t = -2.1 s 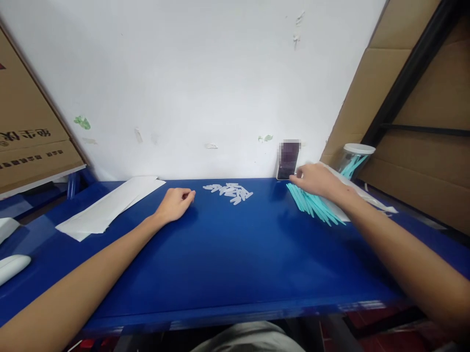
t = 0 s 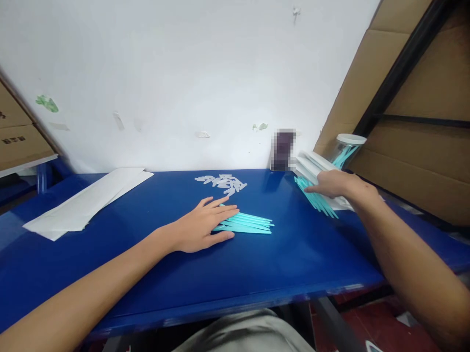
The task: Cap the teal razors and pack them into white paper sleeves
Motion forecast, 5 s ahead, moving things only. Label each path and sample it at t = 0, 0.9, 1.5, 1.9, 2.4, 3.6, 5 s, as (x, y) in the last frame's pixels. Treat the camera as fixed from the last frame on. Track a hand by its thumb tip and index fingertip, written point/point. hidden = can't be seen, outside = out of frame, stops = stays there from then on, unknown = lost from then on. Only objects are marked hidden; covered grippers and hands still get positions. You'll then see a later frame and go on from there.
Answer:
bunch of teal razors: (244, 224) (236, 227) (236, 228) (232, 227) (232, 226) (235, 229) (237, 233)
loose bunch of teal razors: (316, 198) (279, 186) (285, 191) stops
left hand: (233, 236)/(243, 212) (224, 231)/(231, 211) (222, 227)/(229, 210) (217, 229)/(228, 207) (220, 230)/(227, 207) (222, 236)/(228, 207) (216, 219)/(224, 202)
right hand: (305, 190)/(321, 195) (281, 188)/(283, 185) (265, 198)/(268, 200) (235, 215)/(230, 214) (240, 227)/(238, 210) (243, 226)/(231, 212) (242, 225)/(230, 212)

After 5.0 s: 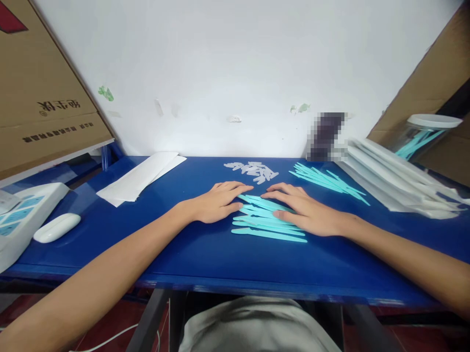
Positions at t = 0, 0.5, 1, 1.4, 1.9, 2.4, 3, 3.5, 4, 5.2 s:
teal razor: hidden hidden hidden hidden (274, 198) (269, 200) (270, 201) (274, 192) (277, 187) (265, 192)
translucent razor cap: hidden hidden hidden hidden hidden hidden (250, 180) (240, 184) (240, 184) (243, 193)
translucent razor cap: hidden hidden hidden hidden hidden hidden hidden (228, 182) (236, 193) (244, 183)
left hand: (246, 204)/(254, 189) (245, 201)/(254, 188) (245, 195)/(253, 184) (245, 195)/(252, 189) (246, 197)/(254, 187) (242, 190)/(247, 185) (247, 184)/(254, 181) (229, 186)/(231, 188) (235, 192)/(238, 194) (246, 194)/(245, 197)
right hand: (274, 213)/(259, 198) (273, 210)/(260, 198) (276, 203)/(263, 195) (314, 182)/(316, 184) (278, 204)/(289, 208) (278, 203)/(279, 204) (277, 202)/(277, 204) (282, 193)/(282, 197) (283, 190)/(277, 190) (279, 192)/(270, 193)

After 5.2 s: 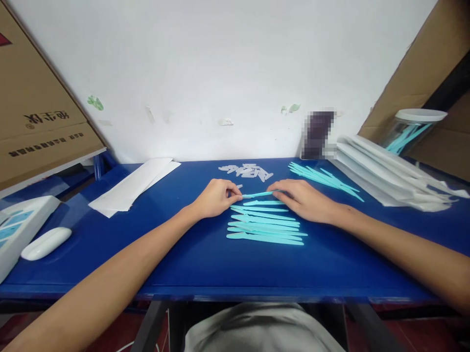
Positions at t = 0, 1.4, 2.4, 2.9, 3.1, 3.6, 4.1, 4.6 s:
translucent razor cap: (239, 186) (234, 199) (236, 196) stops
left hand: (241, 197)/(241, 200) (229, 199)/(229, 203) (234, 200)/(232, 200) (235, 201)/(233, 202) (236, 201)/(234, 201) (234, 200)/(233, 201) (238, 201)/(238, 201) (235, 188)/(236, 190)
right hand: (274, 193)/(266, 195) (279, 203)/(287, 204) (279, 202)/(288, 205) (280, 202)/(288, 204) (279, 201)/(288, 204) (282, 202)/(289, 204) (276, 200)/(283, 204) (276, 198)/(279, 199)

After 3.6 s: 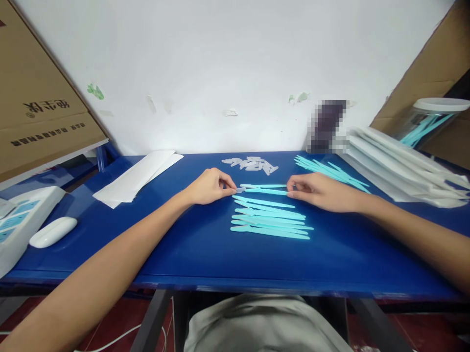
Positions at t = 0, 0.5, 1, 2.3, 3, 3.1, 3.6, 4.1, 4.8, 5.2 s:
teal razor: (265, 202) (265, 202) (265, 202) (265, 201) (263, 192) (262, 192) (260, 189) (263, 183) (263, 189) (263, 189)
translucent razor cap: hidden hidden hidden (230, 173) (220, 184) (220, 181) (214, 181) (231, 194) (235, 195) (235, 195)
left hand: (237, 193)/(236, 194) (241, 193)/(241, 194) (238, 180)/(239, 183) (231, 180)/(232, 173) (217, 185)/(223, 187) (217, 185)/(223, 186) (222, 185)/(209, 185) (227, 195)/(228, 196) (231, 198)/(231, 198) (231, 198)/(231, 199)
right hand: (287, 195)/(294, 198) (281, 194)/(288, 198) (281, 192)/(283, 192) (286, 208)/(299, 209) (289, 196)/(289, 198) (289, 194)/(286, 195) (288, 186)/(283, 188) (292, 183)/(287, 185) (292, 187)/(287, 189) (291, 187)/(286, 190)

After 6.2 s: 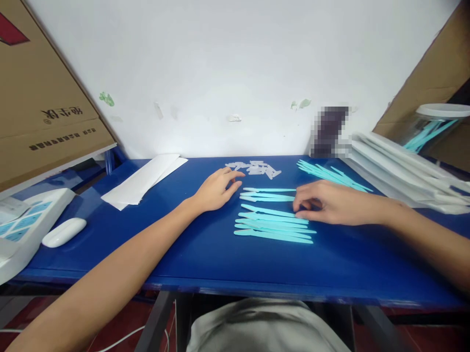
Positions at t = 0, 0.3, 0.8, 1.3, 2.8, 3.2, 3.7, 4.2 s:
teal razor: (270, 211) (266, 209) (269, 203) stops
translucent razor cap: hidden (242, 170) (237, 172) (229, 177) (241, 203) (243, 204) (254, 204) hidden
left hand: (241, 183)/(245, 176) (235, 181)/(246, 172) (235, 181)/(242, 173) (227, 178)/(228, 180) (234, 205)/(238, 209) (236, 205)/(238, 209) (253, 205)/(252, 207) (240, 182)/(244, 177)
right hand: (298, 216)/(301, 217) (285, 214)/(288, 213) (290, 203)/(296, 207) (294, 203)/(279, 201) (291, 201)/(277, 199) (292, 201)/(279, 201) (286, 203)/(275, 203) (289, 213)/(286, 215)

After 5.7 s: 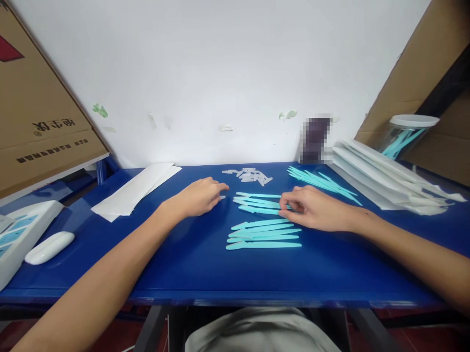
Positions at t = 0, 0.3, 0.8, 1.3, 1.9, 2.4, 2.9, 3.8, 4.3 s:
teal razor: (263, 210) (262, 210) (269, 210) (263, 216) (269, 212) (273, 216) (264, 212) (259, 213) (259, 213)
translucent razor cap: (223, 194) (232, 199) (236, 207) (244, 216) (249, 213) (251, 212) (247, 212) (241, 214) (241, 214)
left hand: (219, 197)/(226, 192) (230, 199)/(231, 200) (233, 211)/(230, 211) (245, 219)/(241, 220) (248, 215)/(252, 200) (248, 210)/(254, 200) (244, 215)/(243, 216) (231, 186)/(239, 180) (229, 190)/(242, 177)
right hand: (280, 213)/(288, 216) (280, 207)/(284, 209) (281, 203)/(283, 205) (275, 214)/(277, 218) (288, 214)/(292, 214) (276, 207)/(281, 210) (281, 215)/(282, 219) (276, 211)/(282, 214) (278, 227)/(278, 227)

